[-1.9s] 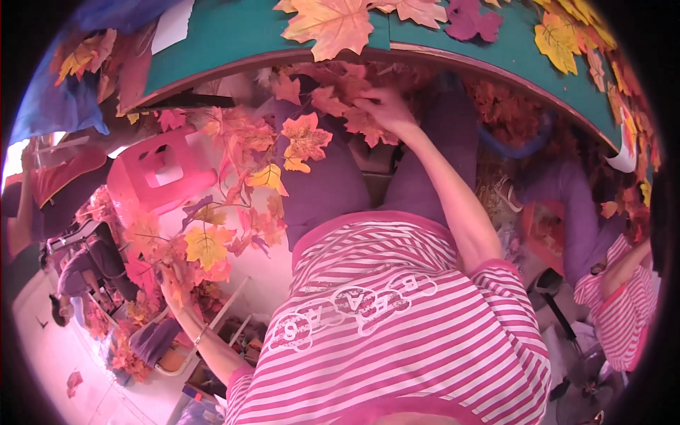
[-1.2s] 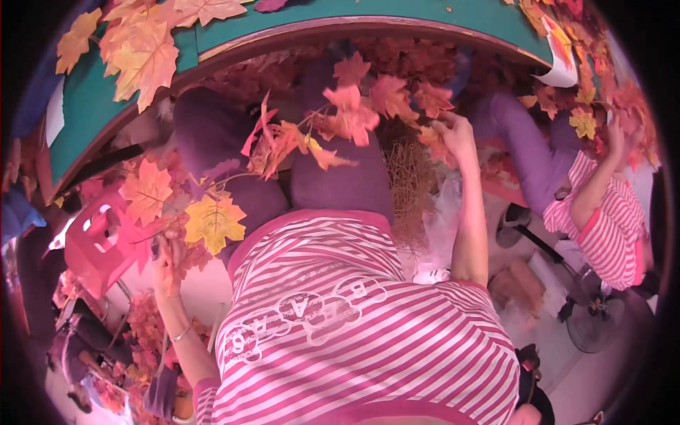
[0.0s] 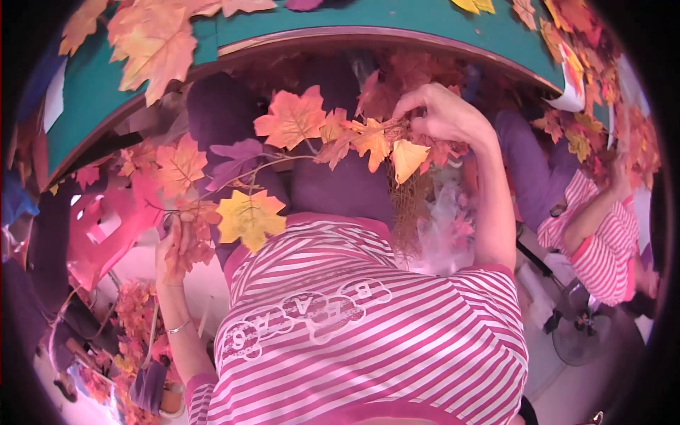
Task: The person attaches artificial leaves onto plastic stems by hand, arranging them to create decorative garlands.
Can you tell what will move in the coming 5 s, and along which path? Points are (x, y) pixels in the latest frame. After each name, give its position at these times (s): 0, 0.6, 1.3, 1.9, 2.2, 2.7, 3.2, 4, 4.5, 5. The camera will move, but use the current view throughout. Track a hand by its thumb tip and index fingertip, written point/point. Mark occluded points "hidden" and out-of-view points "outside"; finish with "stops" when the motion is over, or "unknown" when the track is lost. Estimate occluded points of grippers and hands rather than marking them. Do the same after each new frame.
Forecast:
artificial maple leaf garland: (292, 157) (287, 157) (272, 163) (308, 164) (309, 149) (303, 157) (315, 156) (306, 165) (297, 166) (308, 167)
speckled orange maple leaf: (438, 152) (406, 160) (353, 176) (405, 165) (402, 162) (374, 203) (352, 228) (353, 172) (362, 169) (370, 163)
bright pink maple leaf: (143, 200) (189, 193) (183, 198) (228, 180) (253, 133) (267, 154) (277, 170) (317, 114) (331, 103) (345, 174)
small purple maple leaf: hidden hidden (179, 215) (200, 207) (218, 180) (224, 183) (225, 189) (263, 156) (273, 131) (271, 144)
left hand: (172, 218)/(188, 219) (199, 211)/(205, 222) (195, 219)/(204, 228) (222, 220)/(221, 224) (240, 187)/(237, 190) (249, 189)/(251, 203) (254, 196)/(264, 198) (273, 168)/(279, 158) (285, 140)/(284, 156) (285, 145)/(292, 171)
right hand: (416, 123)/(395, 116) (406, 130)/(391, 113) (347, 150)/(354, 141) (403, 134)/(406, 130) (405, 134)/(407, 126) (374, 175)/(349, 156) (338, 194)/(326, 163) (333, 130)/(329, 133) (339, 129)/(338, 136) (348, 130)/(341, 118)

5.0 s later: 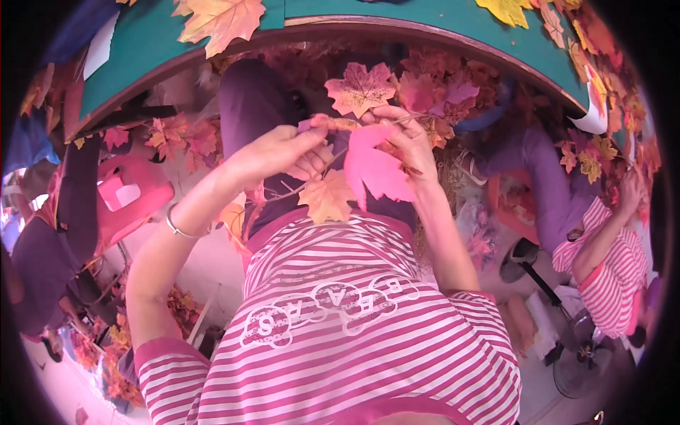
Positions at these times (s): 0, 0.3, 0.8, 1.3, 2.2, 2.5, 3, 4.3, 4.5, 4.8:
artificial maple leaf garland: (342, 154) (351, 157) (346, 158) (347, 148) (356, 137) (330, 168) (337, 155) (334, 138) (335, 121) (345, 127)
speckled orange maple leaf: (402, 157) (400, 160) (398, 163) (395, 166) (339, 194) (363, 188) (382, 168) (386, 146) (383, 165) (358, 195)
bright pink maple leaf: (377, 165) (388, 190) (400, 151) (407, 123) (388, 117) (419, 128) (424, 150) (416, 94) (449, 127) (448, 107)
small purple maple leaf: (308, 127) (310, 147) (310, 127) (319, 104) (329, 107) (345, 113) (369, 104) (370, 89) (392, 85) hidden
left hand: (323, 128)/(325, 157) (326, 150)/(329, 168) (325, 123)/(331, 165) (330, 101)/(337, 148) (337, 103)/(343, 136) (324, 125)/(331, 119) (278, 191)/(277, 181) (300, 148)/(313, 145) (307, 125)/(321, 124) (346, 113)/(358, 112)
right hand: (383, 123)/(377, 112) (385, 127)/(378, 113) (396, 124)/(388, 107) (409, 118)/(396, 107) (342, 155)/(345, 139) (357, 155)/(358, 148) (374, 139)/(378, 134) (387, 115)/(388, 109) (383, 144)/(391, 128) (343, 162)/(340, 148)

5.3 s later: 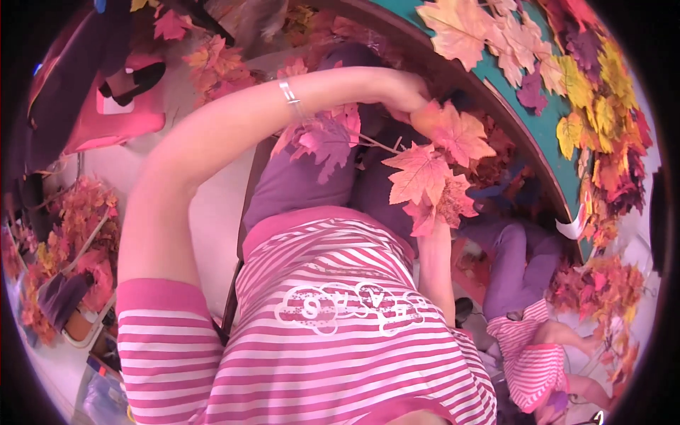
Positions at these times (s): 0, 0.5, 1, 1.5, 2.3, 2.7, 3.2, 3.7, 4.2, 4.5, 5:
artificial maple leaf garland: (404, 151) (392, 157) (395, 188) (407, 184) (409, 168) (406, 163) (404, 166) (403, 173) (395, 175) (394, 174) (365, 170)
speckled orange maple leaf: (444, 204) (447, 199) (437, 180) (440, 183) (429, 176) (426, 175) (424, 180) (447, 192) (448, 192) (440, 257) (398, 237)
left hand: (427, 111)/(421, 115) (363, 151)/(365, 159) (368, 206)/(372, 207) (373, 192)/(382, 190) (378, 176)/(380, 170) (370, 166)/(370, 164) (365, 168)/(369, 166) (392, 169)/(387, 167) (419, 177)/(392, 170) (425, 156)/(399, 152) (421, 160)/(409, 155)
right hand: (445, 170)/(432, 146) (463, 167)/(453, 163) (450, 164)/(444, 150) (453, 166)/(448, 153) (452, 150)/(447, 151) (451, 149)/(447, 147) (450, 151)/(447, 149) (457, 158)/(453, 153) (465, 167)/(455, 156) (441, 213)/(448, 184) (393, 199)/(393, 197)

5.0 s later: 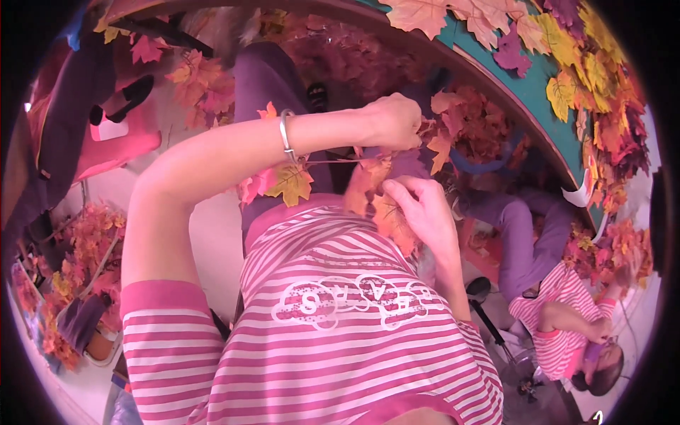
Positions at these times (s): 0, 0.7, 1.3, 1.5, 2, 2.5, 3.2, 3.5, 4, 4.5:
artificial maple leaf garland: (356, 159) (353, 155) (367, 136) (369, 137) (368, 167) (367, 170) (380, 157) (375, 154) (363, 155) (359, 147)
speckled orange maple leaf: (395, 223) (391, 180) (407, 160) (406, 160) (405, 139) (411, 143) (396, 235) (390, 215) (393, 198) (397, 178)
left hand: (412, 142)/(400, 139) (399, 110)/(397, 107) (352, 140)/(345, 134) (354, 146)/(346, 142) (387, 150)/(380, 152) (397, 158)/(391, 159) (405, 129)/(398, 131) (402, 123)/(397, 124) (393, 113)/(388, 115) (348, 132)/(349, 126)
right hand: (386, 185)/(387, 183) (397, 146)/(394, 159) (415, 124)/(400, 133) (413, 121)/(401, 132) (413, 107)/(404, 111) (416, 115)/(410, 112) (386, 196)/(380, 175) (380, 169)/(371, 164) (376, 160)/(370, 164) (402, 135)/(390, 131)

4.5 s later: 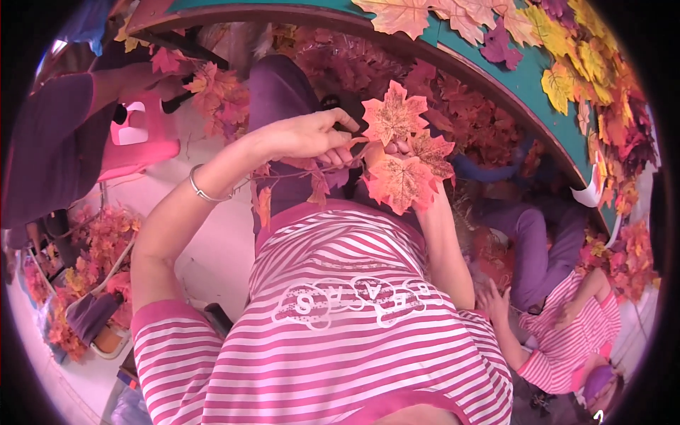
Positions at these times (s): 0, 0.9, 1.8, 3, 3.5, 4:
artificial maple leaf garland: (363, 151) (356, 154) (361, 155) (377, 129) (373, 130) (367, 125)
speckled orange maple leaf: (402, 181) (397, 167) (392, 221) (385, 193) (385, 217) (380, 214)
left hand: (351, 135)/(353, 131) (366, 151)/(354, 157) (386, 123)/(376, 133) (352, 170)/(354, 156) (361, 153)/(362, 152) (370, 138)/(365, 139)
right hand: (404, 139)/(393, 135) (414, 127)/(400, 123) (385, 178)/(379, 164) (375, 156)/(371, 156) (380, 187)/(381, 164) (368, 183)/(368, 179)

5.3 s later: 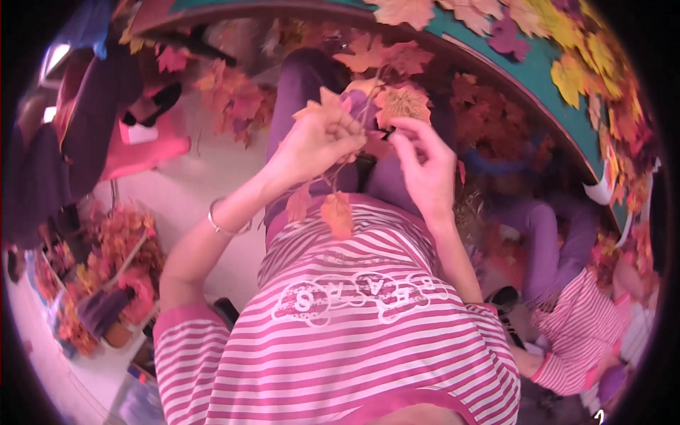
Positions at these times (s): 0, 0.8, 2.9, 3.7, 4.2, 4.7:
artificial maple leaf garland: (361, 117) (375, 105) (383, 116) (387, 113) (393, 115) (393, 105)
speckled orange maple leaf: (402, 106) (387, 89) (401, 85) (405, 80) (405, 72) (403, 66)
small yellow-orange maple leaf: hidden (568, 72) (417, 121) (432, 127) (421, 100) hidden
left hand: (363, 139)/(359, 136) (365, 120)/(361, 121) (392, 130)/(387, 126) (397, 125)/(398, 127) (397, 168)/(398, 163) (393, 153)/(395, 144)
right hand: (398, 138)/(396, 123) (569, 63)/(572, 58) (404, 150)/(408, 143) (409, 141)/(415, 134) (417, 125)/(415, 116) (403, 162)/(410, 136)

